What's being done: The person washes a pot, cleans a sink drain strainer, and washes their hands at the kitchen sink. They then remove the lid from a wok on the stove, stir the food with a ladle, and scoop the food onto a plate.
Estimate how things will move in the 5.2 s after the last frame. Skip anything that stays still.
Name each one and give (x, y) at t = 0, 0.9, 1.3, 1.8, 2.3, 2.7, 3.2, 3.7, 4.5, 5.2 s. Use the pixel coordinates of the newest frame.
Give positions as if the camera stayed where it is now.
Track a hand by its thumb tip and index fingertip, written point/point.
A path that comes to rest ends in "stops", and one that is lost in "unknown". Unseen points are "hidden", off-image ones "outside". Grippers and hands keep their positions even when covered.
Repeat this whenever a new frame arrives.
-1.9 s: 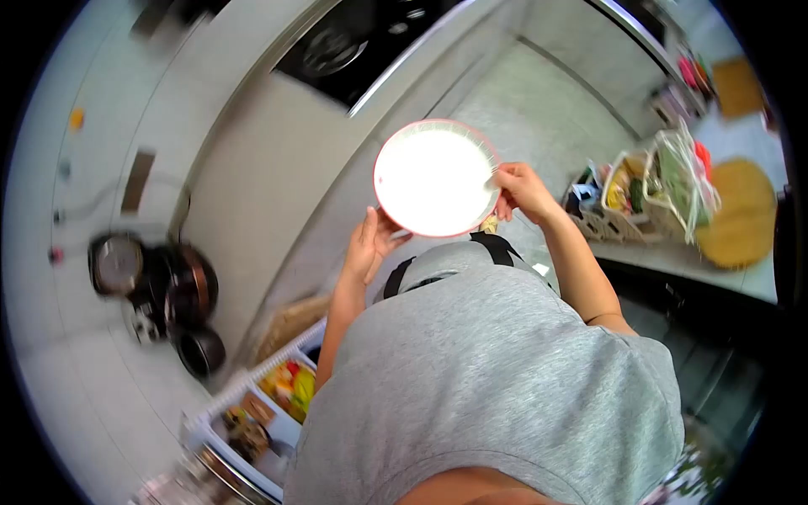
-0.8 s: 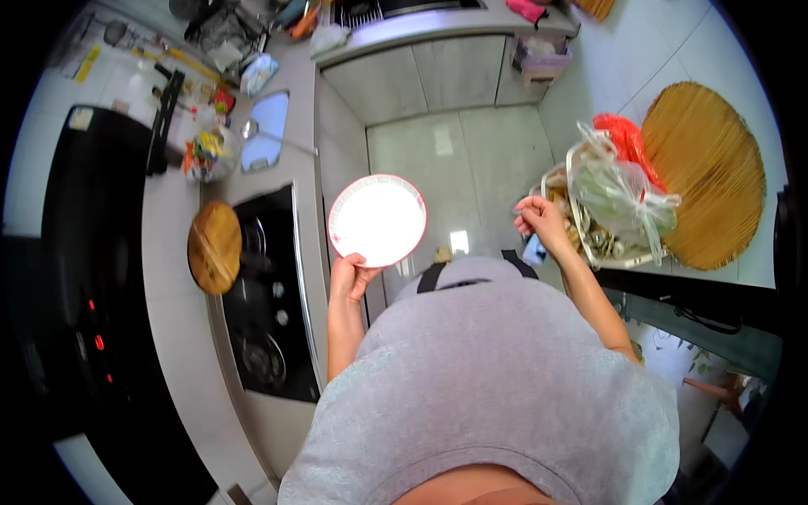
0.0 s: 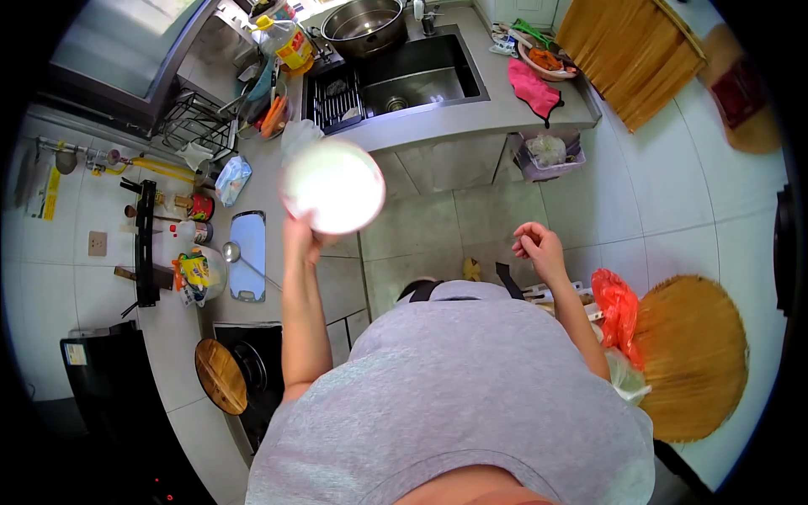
white plate with red rim: (333, 187) (281, 7) (282, 40) (273, 89) (313, 232) (360, 403) (420, 493) (411, 497) (343, 491) (370, 498)
left hand: (309, 207)/(308, 197) (261, 23)/(253, 23) (263, 50)/(260, 50) (260, 107)/(260, 109) (319, 255)/(318, 256) (380, 419)/(376, 418) outside/(438, 496) outside/(428, 497) outside/(359, 497) outside/(388, 501)
right hand: (524, 238)/(517, 237) (476, 142)/(471, 141) (456, 124)/(453, 123) (448, 109)/(443, 108) (425, 133)/(421, 136) (377, 257)/(372, 262) (370, 369)/(367, 370) (341, 393)/(340, 396) (325, 376)/(325, 376) (325, 401)/(325, 398)

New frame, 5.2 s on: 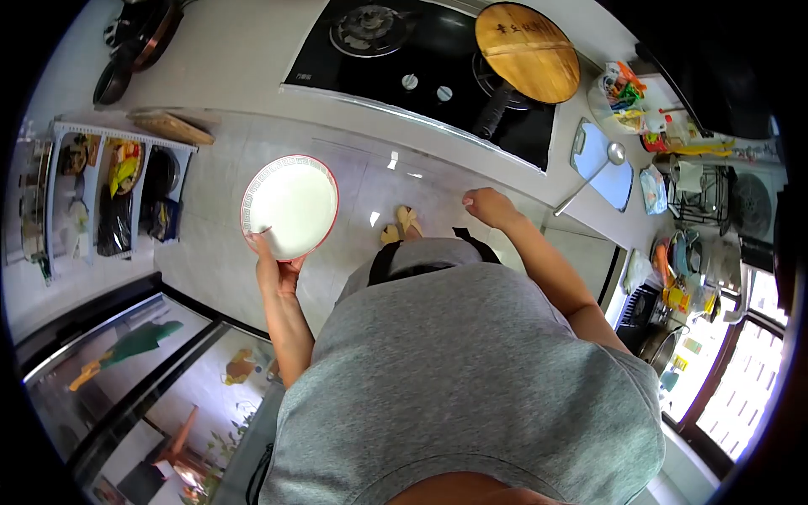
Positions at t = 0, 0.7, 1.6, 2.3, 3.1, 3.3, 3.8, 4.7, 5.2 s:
white plate with red rim: (290, 207) (283, 262) (287, 271) (295, 276) (324, 232) (407, 187) (606, 190) (622, 199) (618, 197)
gas valve handle: hidden hidden hidden hidden hidden hidden (760, 174) (749, 161) (749, 156)
left hand: (255, 233)/(274, 228) (259, 291)/(277, 283) (266, 299)/(282, 292) (275, 304)/(289, 298) (280, 270)/(292, 247) (362, 208)/(366, 193) (614, 198)/(584, 190) (639, 215)/(606, 207) (632, 219)/(600, 209)
right hand: (470, 207)/(468, 203) (440, 98)/(458, 97) (442, 88)/(456, 95) (452, 93)/(453, 99) (531, 233)/(527, 226) (591, 224)/(587, 222) (717, 195)/(709, 198) (744, 156)/(737, 155) (742, 160)/(734, 151)

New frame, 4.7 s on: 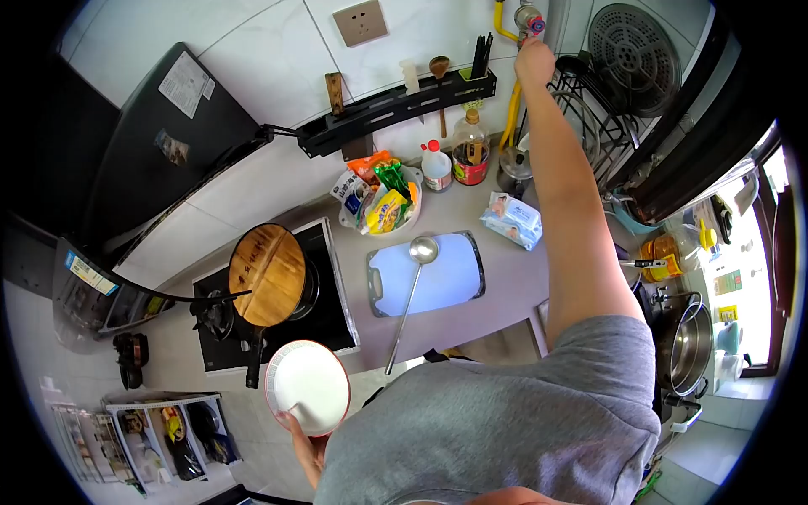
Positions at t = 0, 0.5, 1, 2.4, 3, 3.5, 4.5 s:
white plate with red rim: (307, 388) (305, 388) (287, 394) (202, 452) (170, 409) (176, 397) (182, 403)
left hand: (286, 413)/(298, 403) (284, 418)/(296, 406) (270, 420)/(286, 410) (200, 471)/(208, 462) (161, 422)/(170, 416) (164, 407)/(175, 401) (171, 414)/(181, 408)
right hand: (527, 37)/(527, 49) (534, 44)/(519, 54) (456, 141)/(453, 140) (116, 387)/(89, 373) (112, 379)/(89, 372) (178, 386)/(186, 422) (274, 373)/(309, 395)

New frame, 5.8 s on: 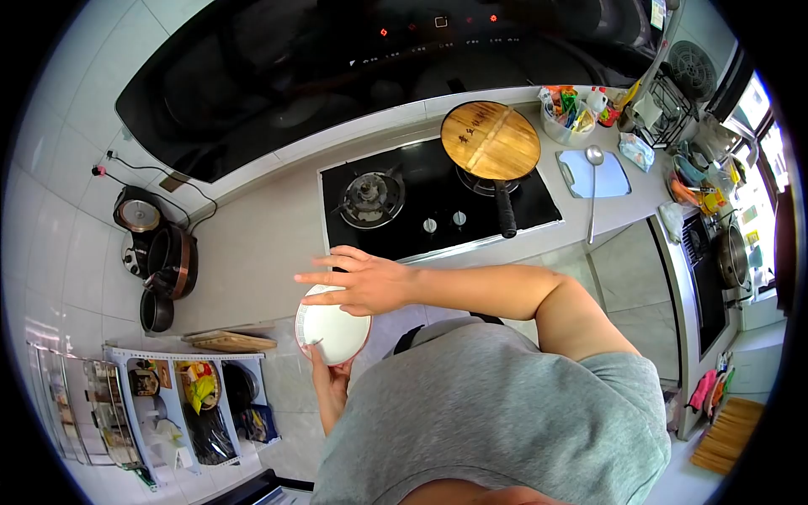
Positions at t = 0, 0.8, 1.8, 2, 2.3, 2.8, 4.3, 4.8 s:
white plate with red rim: (333, 326) (344, 312) (343, 312) (344, 310) stops
left hand: (309, 347)/(321, 337) (316, 334)/(334, 327) (317, 333)/(334, 327) (317, 332)/(334, 325) (318, 332)/(337, 326) (318, 335)/(336, 329) (323, 330)/(340, 324) (322, 330)/(339, 324)
right hand: (347, 308)/(309, 304) (391, 268)/(361, 254) (413, 265)/(388, 246) (417, 265)/(392, 246) (421, 263)/(396, 241) (437, 176)/(439, 135) (453, 170)/(456, 136) (446, 109)/(454, 51)

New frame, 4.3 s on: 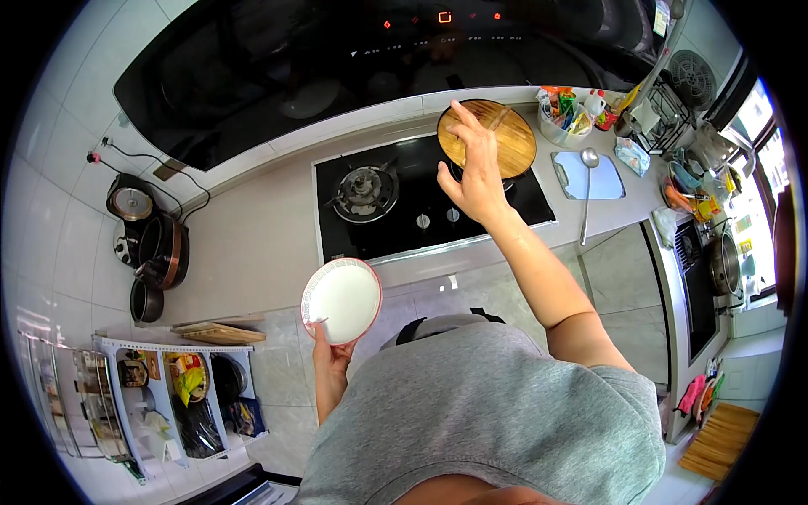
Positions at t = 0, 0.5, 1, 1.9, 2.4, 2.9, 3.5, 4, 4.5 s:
white plate with red rim: (342, 300) (340, 301) (337, 304) (339, 301) (336, 294) (374, 281) (541, 229) (585, 241) (589, 237)
round wooden wok lid: (489, 139) (489, 139) (489, 139) (489, 139) (489, 139) (489, 139) (489, 139) (493, 138) (498, 125)
left hand: (313, 322)/(331, 317) (312, 323)/(330, 317) (310, 326)/(327, 319) (313, 323)/(327, 319) (308, 311)/(321, 307) (335, 287)/(352, 285) (486, 170)/(475, 171) (495, 136)/(485, 132) (496, 118)/(486, 118)
right hand: (450, 164)/(454, 129) (446, 103)/(456, 45) (442, 109)/(446, 51) (454, 228)/(447, 190) (472, 241)/(473, 216) (438, 288)/(436, 274) (573, 254)/(565, 242) (609, 263)/(603, 255) (612, 258)/(607, 251)

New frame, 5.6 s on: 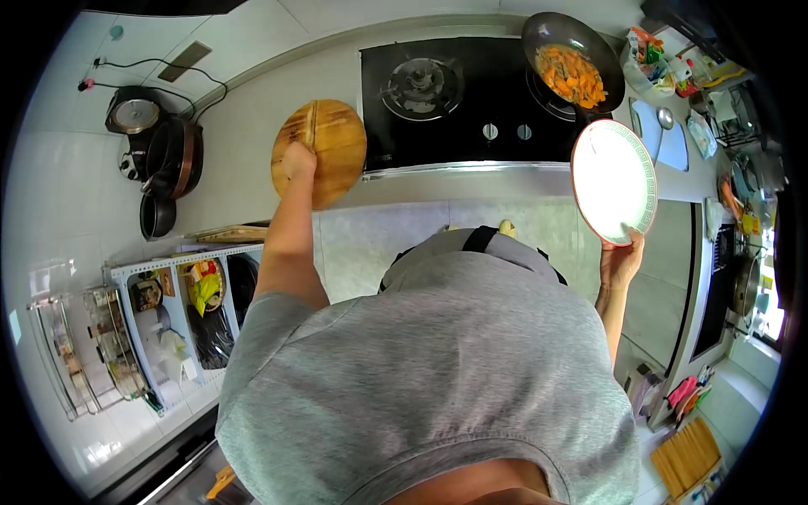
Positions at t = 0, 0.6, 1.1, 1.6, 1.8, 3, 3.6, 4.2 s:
white plate with red rim: (614, 182) (599, 190) (621, 154) (610, 153) (589, 154) (535, 123) (524, 119) (517, 108)
round wooden wok lid: (318, 154) (332, 152) stops
long steel ladle: (659, 145) (659, 145) (659, 145) (655, 155) (657, 154) (622, 78) (611, 99) (612, 113)
left hand: (312, 151)/(303, 156) (327, 149)/(323, 151) (588, 153)/(593, 156) (605, 195)/(593, 170) (584, 203)/(574, 184) (529, 167)/(522, 154) (515, 161)/(509, 148) (509, 149)/(504, 138)
right hand: (633, 231)/(630, 214) (623, 242)/(620, 221) (644, 192)/(638, 165) (652, 181)/(659, 181) (657, 178)/(657, 178) (656, 121)/(651, 115) (647, 132)/(638, 130) (647, 135)/(636, 134)

